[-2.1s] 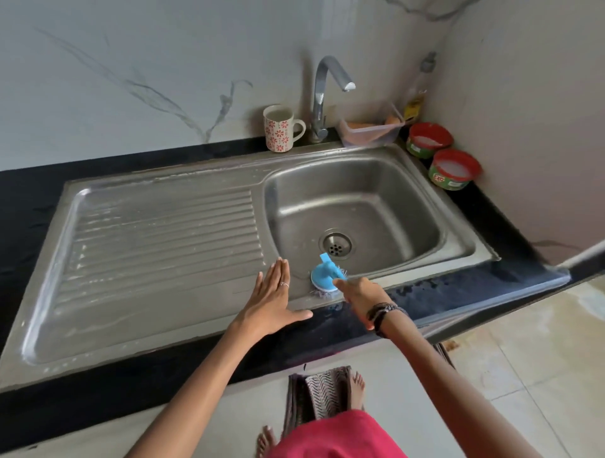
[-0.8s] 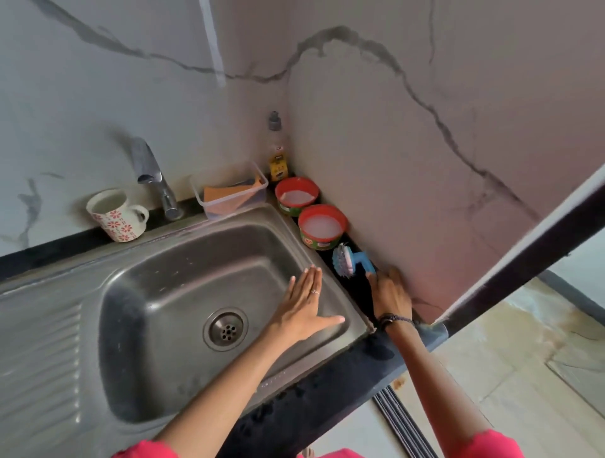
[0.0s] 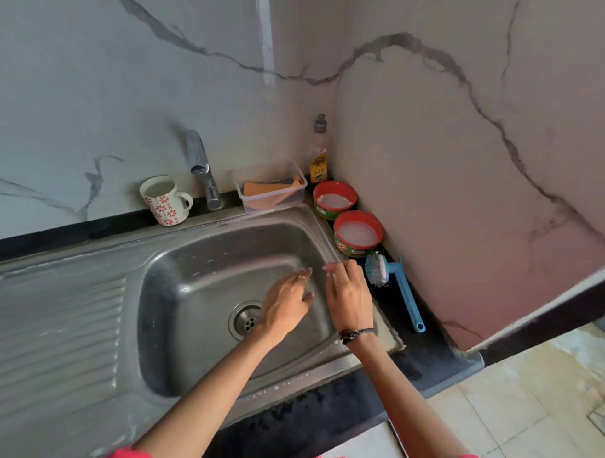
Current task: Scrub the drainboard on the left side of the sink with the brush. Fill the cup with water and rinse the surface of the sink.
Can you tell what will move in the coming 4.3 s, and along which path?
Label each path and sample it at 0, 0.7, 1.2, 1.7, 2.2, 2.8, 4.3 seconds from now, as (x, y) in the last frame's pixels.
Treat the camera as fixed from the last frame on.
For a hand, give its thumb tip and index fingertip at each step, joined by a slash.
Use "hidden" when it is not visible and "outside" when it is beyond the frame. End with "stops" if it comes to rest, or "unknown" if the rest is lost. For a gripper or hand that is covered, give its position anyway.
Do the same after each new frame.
white mug with red flowers: (164, 201) (164, 201) (161, 202) (136, 226) outside outside outside
left hand: (314, 286)/(312, 259) (119, 281)/(112, 257) (84, 278)/(85, 253) (17, 322)/(23, 296) outside outside outside
right hand: (335, 274)/(330, 272) (168, 208)/(177, 209) (159, 191)/(184, 198) (127, 213)/(153, 222) outside/(7, 273) outside outside

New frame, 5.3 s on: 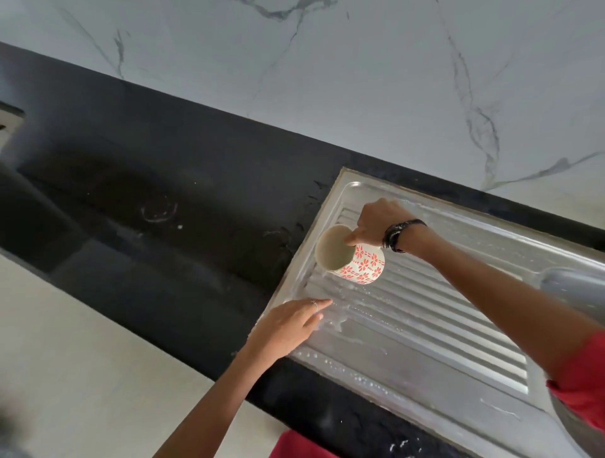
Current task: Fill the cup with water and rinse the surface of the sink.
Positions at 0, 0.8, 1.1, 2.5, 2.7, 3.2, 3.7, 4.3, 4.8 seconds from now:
white mug with red flowers: (350, 256) (324, 294) (328, 314) (433, 384) (466, 400) (497, 426) (561, 457) outside outside
left hand: (322, 309)/(334, 290) (276, 337)/(275, 309) (291, 348)/(293, 315) (375, 382)/(388, 346) (391, 379)/(403, 347) (419, 404)/(431, 367) (395, 435)/(415, 371) outside/(426, 390) (519, 440)/(501, 373)
right hand: (337, 235)/(368, 233) (304, 272)/(328, 255) (312, 292)/(330, 274) (434, 358)/(463, 353) (468, 371)/(501, 377) (511, 395)/(537, 399) (569, 435)/outside outside outside

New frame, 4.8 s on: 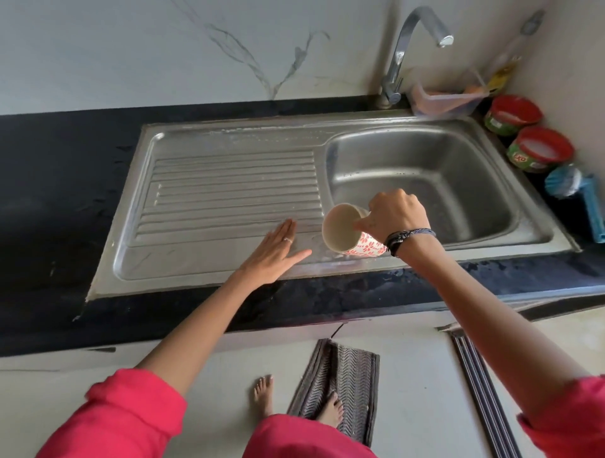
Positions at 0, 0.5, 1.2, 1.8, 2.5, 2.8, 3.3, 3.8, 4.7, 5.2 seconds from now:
white mug with red flowers: (354, 232) (336, 243) (350, 217) (230, 204) (205, 140) (194, 119) (214, 113) (260, 113) (242, 99) (249, 110)
left hand: (309, 251)/(293, 218) (290, 271)/(288, 241) (271, 245)/(261, 219) (199, 220)/(173, 199) (184, 161)/(161, 146) (182, 128)/(163, 125) (196, 129)/(171, 122) (225, 132)/(211, 125) (173, 129)/(156, 125) (207, 136)/(200, 126)
right hand: (351, 215)/(375, 213) (335, 223)/(350, 219) (350, 196)/(372, 199) (212, 177)/(228, 175) (195, 119)/(212, 131) (191, 101)/(198, 106) (212, 94)/(218, 98) (259, 96)/(266, 102) (250, 91)/(252, 100) (257, 104)/(256, 116)

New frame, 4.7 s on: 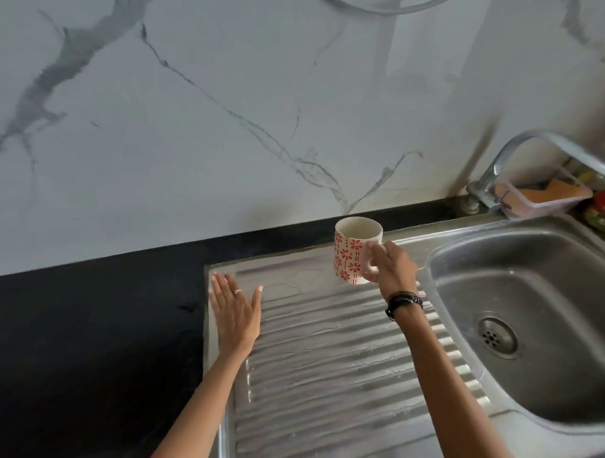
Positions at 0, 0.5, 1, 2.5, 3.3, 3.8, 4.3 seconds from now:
white mug with red flowers: (358, 250) (368, 262) (422, 271) (471, 289) (530, 268) (465, 299) (550, 327)
left hand: (260, 285)/(225, 272) (302, 288)/(276, 264) (285, 281)/(251, 277) (287, 313)/(259, 302) (428, 305)/(407, 281) (272, 374)/(239, 362) (421, 354)/(381, 328)
right hand: (371, 241)/(371, 250) (379, 256)/(378, 268) (435, 267)/(433, 287) (488, 282)/(489, 305) (548, 262)/(550, 284) (481, 293)/(479, 311) (575, 324)/(566, 348)

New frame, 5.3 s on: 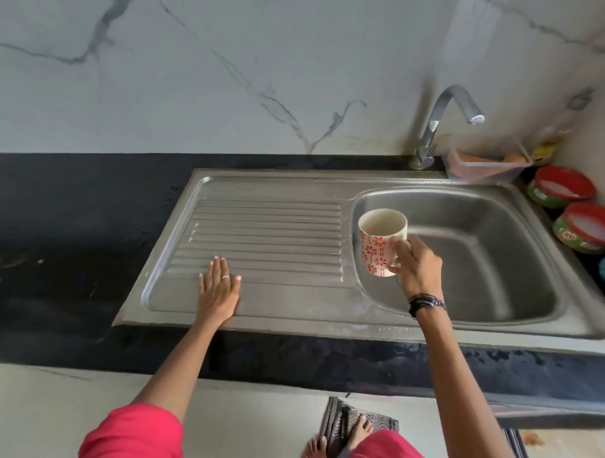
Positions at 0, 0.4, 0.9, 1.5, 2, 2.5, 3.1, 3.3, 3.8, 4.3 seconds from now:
white mug with red flowers: (383, 243) (393, 264) (377, 266) (326, 286) (363, 288) (372, 311) (395, 302) (417, 279) (426, 275) (449, 278)
left hand: (236, 274)/(220, 256) (347, 298)/(343, 270) (296, 280)/(297, 257) (263, 303)/(256, 276) (319, 309)/(320, 282) (299, 315)/(308, 291) (362, 321)/(365, 299) (347, 303)/(344, 277) (336, 304)/(337, 274) (368, 297)/(368, 271)
right hand: (392, 236)/(395, 257) (408, 259)/(408, 279) (392, 261)/(397, 276) (326, 271)/(327, 270) (366, 274)/(369, 272) (377, 298)/(373, 289) (400, 286)/(396, 279) (431, 269)/(430, 270) (444, 268)/(448, 278) (467, 272)/(469, 282)

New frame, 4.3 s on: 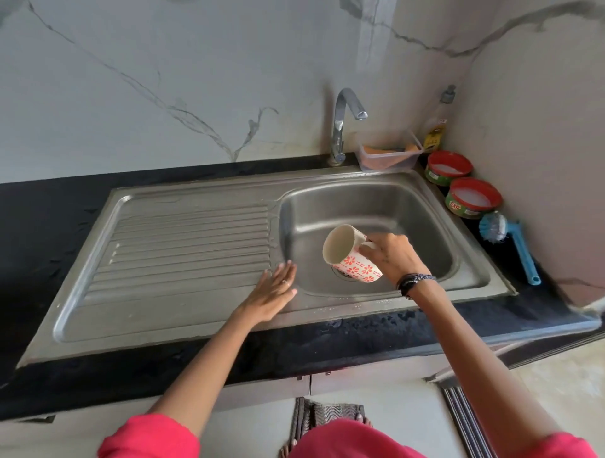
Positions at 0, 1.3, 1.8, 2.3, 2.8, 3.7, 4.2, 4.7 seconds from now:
white mug with red flowers: (352, 254) (379, 267) (370, 276) (410, 266) (408, 279) (429, 256) (445, 263) (454, 255)
left hand: (293, 286)/(292, 262) (352, 292)/(353, 277) (319, 309)/(319, 285) (383, 299)/(383, 286) (383, 306)/(372, 286) (412, 334)/(394, 279) (405, 304)/(393, 284) (433, 285)/(406, 278)
right hand: (364, 246)/(368, 255) (388, 255)/(381, 252) (373, 266)/(358, 259) (411, 252)/(394, 246) (405, 263)/(399, 262) (428, 238)/(420, 235) (446, 247)/(437, 245) (447, 239)/(455, 244)

